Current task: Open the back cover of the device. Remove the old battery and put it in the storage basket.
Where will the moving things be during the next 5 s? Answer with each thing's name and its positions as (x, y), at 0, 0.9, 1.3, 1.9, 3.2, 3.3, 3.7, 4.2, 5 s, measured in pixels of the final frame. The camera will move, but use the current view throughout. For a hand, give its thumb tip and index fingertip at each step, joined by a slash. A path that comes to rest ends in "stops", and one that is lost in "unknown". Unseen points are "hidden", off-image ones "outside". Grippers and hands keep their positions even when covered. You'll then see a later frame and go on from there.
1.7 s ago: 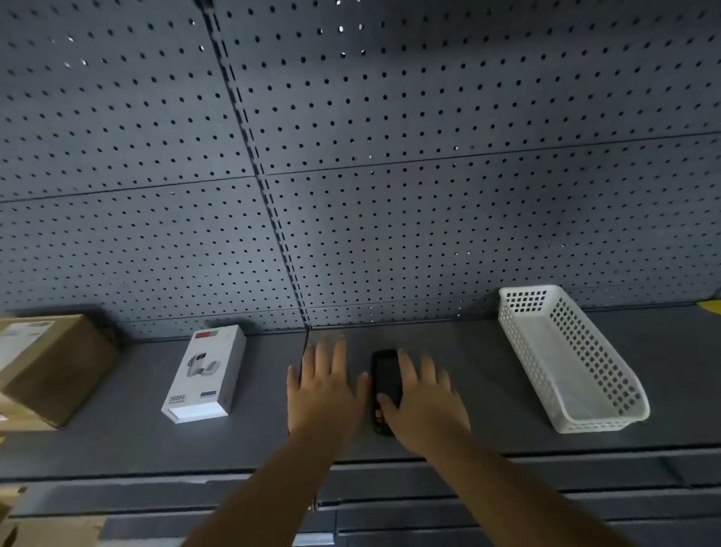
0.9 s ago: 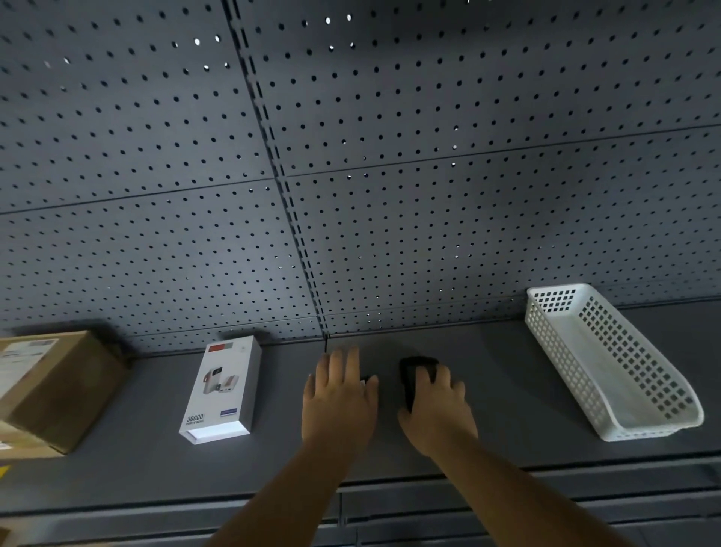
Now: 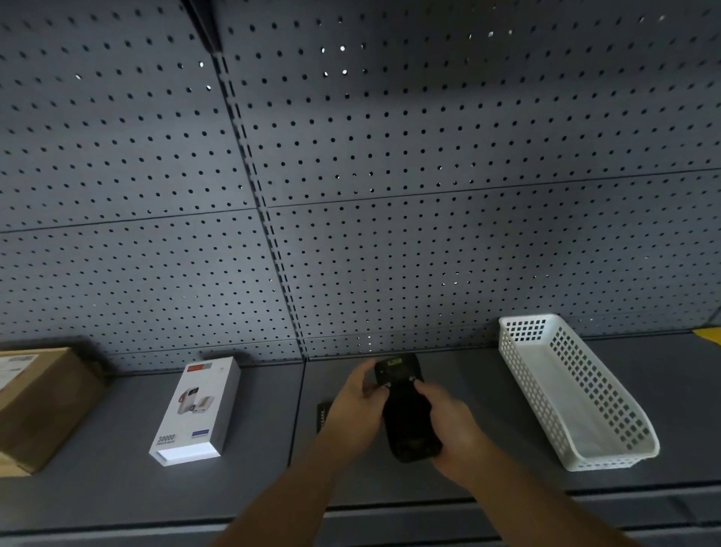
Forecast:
black handheld scanner: (407, 407) (409, 425) (410, 427) (409, 429) (420, 436) (421, 436) (418, 429) (440, 418) (441, 418)
black back cover: (410, 422) (412, 438) (413, 441) (412, 441) (423, 450) (423, 450) (402, 416) (392, 458) (378, 472)
black battery with white label: hidden hidden hidden hidden hidden hidden (416, 432) (439, 423) (440, 422)
left hand: (384, 387)/(385, 364) (391, 400)/(393, 376) (390, 396)/(390, 374) (390, 395)/(389, 377) (433, 425)/(403, 410) (431, 427)/(402, 409) (412, 396)/(386, 384) (396, 453)/(368, 427) (395, 414)/(389, 398)
right hand: (416, 384)/(400, 387) (421, 399)/(406, 400) (424, 401)/(407, 403) (417, 400)/(404, 405) (434, 406)/(400, 418) (437, 406)/(401, 416) (440, 400)/(402, 408) (463, 388)/(424, 397) (468, 389)/(426, 396)

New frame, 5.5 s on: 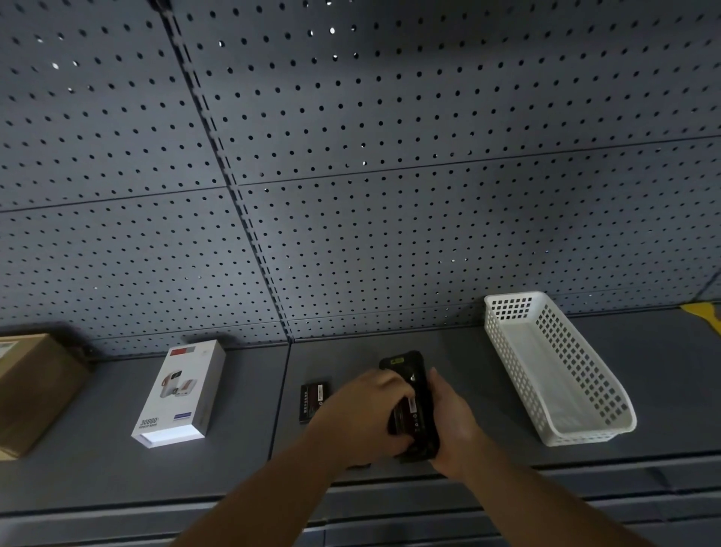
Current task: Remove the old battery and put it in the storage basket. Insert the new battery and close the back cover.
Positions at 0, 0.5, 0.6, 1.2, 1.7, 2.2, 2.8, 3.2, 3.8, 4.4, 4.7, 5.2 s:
black handheld scanner: (413, 406) (411, 406) (412, 405) (410, 399) (439, 390) (577, 400) (681, 428) (699, 431) (606, 392) (434, 384) (392, 391) (376, 391)
black battery with white label: (409, 413) (405, 410) (403, 409) (395, 401) (385, 363) (508, 347) (580, 382) (573, 400) (561, 393) (548, 385) stops
left hand: (410, 437)/(414, 394) (406, 438)/(409, 394) (406, 439)/(409, 393) (402, 428)/(408, 377) (397, 386)/(397, 337) (513, 369)/(511, 327) (580, 396)/(562, 356) (565, 396)/(556, 367) (544, 341)/(534, 324) (371, 363)/(369, 343) (318, 397)/(325, 373) (313, 420)/(323, 378)
right hand: (431, 373)/(391, 388) (426, 372)/(388, 385) (426, 372)/(390, 386) (431, 362)/(390, 377) (474, 355)/(421, 370) (625, 367)/(563, 359) outside/(657, 393) outside/(673, 393) (657, 364)/(589, 352) (464, 348)/(412, 362) (421, 356)/(375, 374) (403, 358)/(360, 374)

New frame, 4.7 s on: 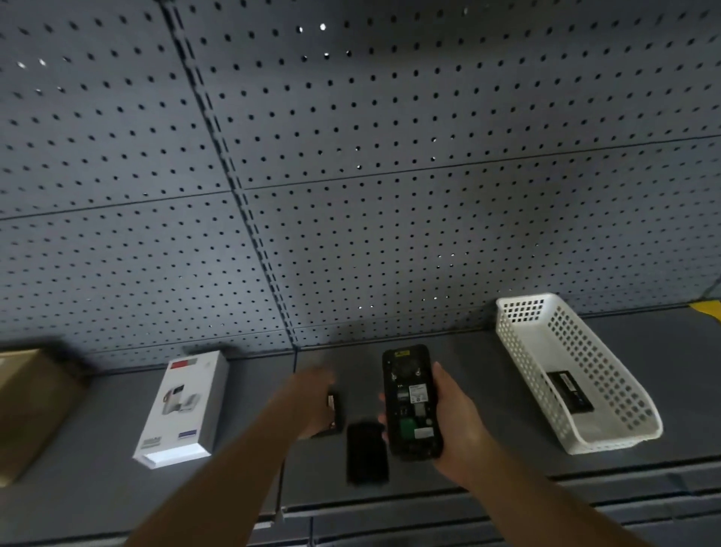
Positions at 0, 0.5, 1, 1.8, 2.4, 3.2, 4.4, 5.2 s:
black handheld scanner: (411, 403) (393, 404) (398, 399) (407, 408) (410, 404) (428, 409) (415, 413) (408, 414)
black back cover: (367, 453) (367, 453) (367, 453) (367, 453) (367, 453) (367, 453) (362, 383) (400, 420)
black battery with red and white label: (332, 414) (330, 413) (352, 384) (395, 419) (404, 412) (426, 413) (414, 418) hidden
left hand: (330, 409)/(336, 383) (326, 434)/(334, 389) (364, 410)/(366, 367) (399, 442)/(413, 402) (412, 425)/(417, 391) (371, 445)/(367, 398) (352, 370)/(352, 355) (391, 399)/(394, 386)
right hand: (439, 366)/(392, 385) (420, 368)/(375, 386) (424, 362)/(383, 376) (432, 372)/(385, 384) (435, 363)/(384, 377) (454, 372)/(411, 383) (444, 374)/(396, 388) (436, 373)/(386, 384)

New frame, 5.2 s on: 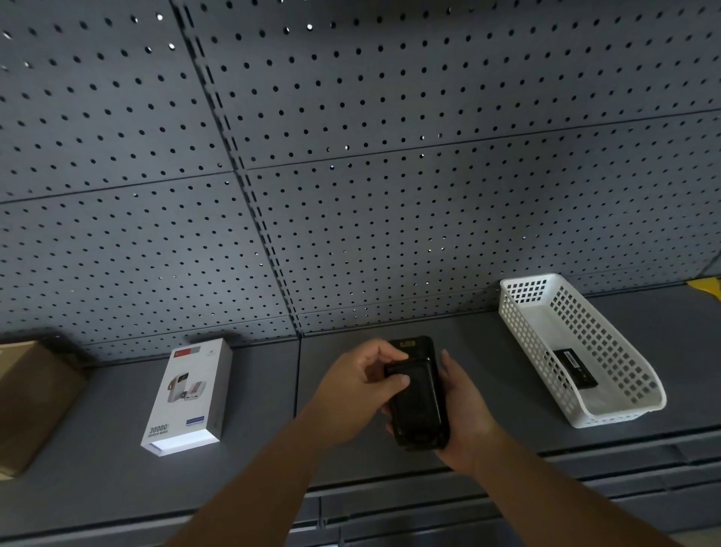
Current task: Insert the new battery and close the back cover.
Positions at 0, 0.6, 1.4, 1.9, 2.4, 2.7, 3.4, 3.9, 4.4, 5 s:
black handheld scanner: (418, 392) (413, 397) (399, 392) (401, 391) (409, 383) (407, 382) (405, 384) (403, 384) (401, 388) (400, 391)
left hand: (401, 378)/(405, 364) (402, 386)/(403, 365) (389, 371)/(392, 378) (393, 377)/(387, 374) (403, 382)/(396, 370) (397, 378)/(397, 378) (399, 403)/(398, 384) (399, 373)/(393, 377) (392, 374)/(383, 362) (388, 376)/(387, 365)
right hand: (444, 351)/(394, 364) (436, 350)/(388, 367) (401, 373)/(389, 374) (404, 374)/(395, 373) (412, 372)/(404, 370) (411, 382)/(404, 375) (413, 399)/(403, 381) (408, 376)/(402, 374) (405, 376)/(416, 349) (407, 376)/(405, 361)

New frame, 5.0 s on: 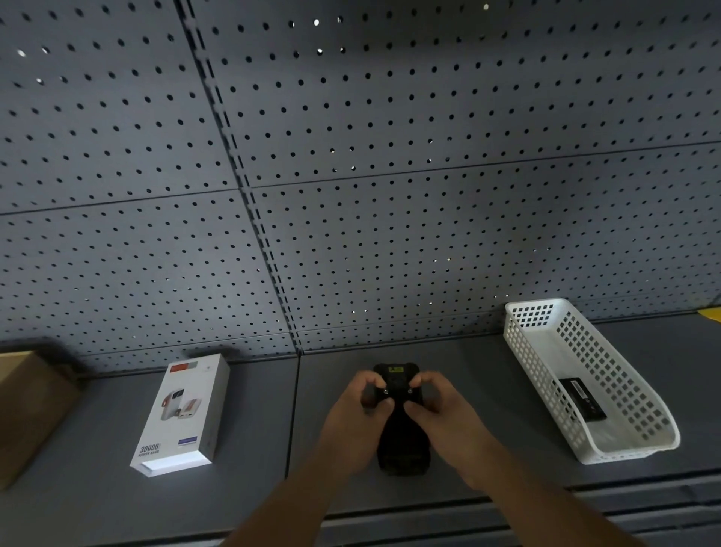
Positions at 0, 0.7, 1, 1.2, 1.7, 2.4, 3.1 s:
black handheld scanner: (400, 418) (403, 417) (405, 407) (399, 403) (403, 407) (404, 426) (401, 427)
black back cover: (402, 433) (404, 430) (406, 421) (393, 419) hidden hidden hidden
left hand: (389, 402)/(387, 390) (389, 397)/(382, 394) (405, 397)/(391, 391) (417, 399)/(418, 394) (388, 401)/(409, 412) (382, 422)/(392, 437) (373, 416)/(383, 424)
right hand: (407, 403)/(407, 387) (408, 401)/(412, 389) (409, 392)/(407, 384) (421, 381)/(404, 373) (414, 400)/(404, 418) (417, 422)/(416, 435) (417, 409)/(424, 407)

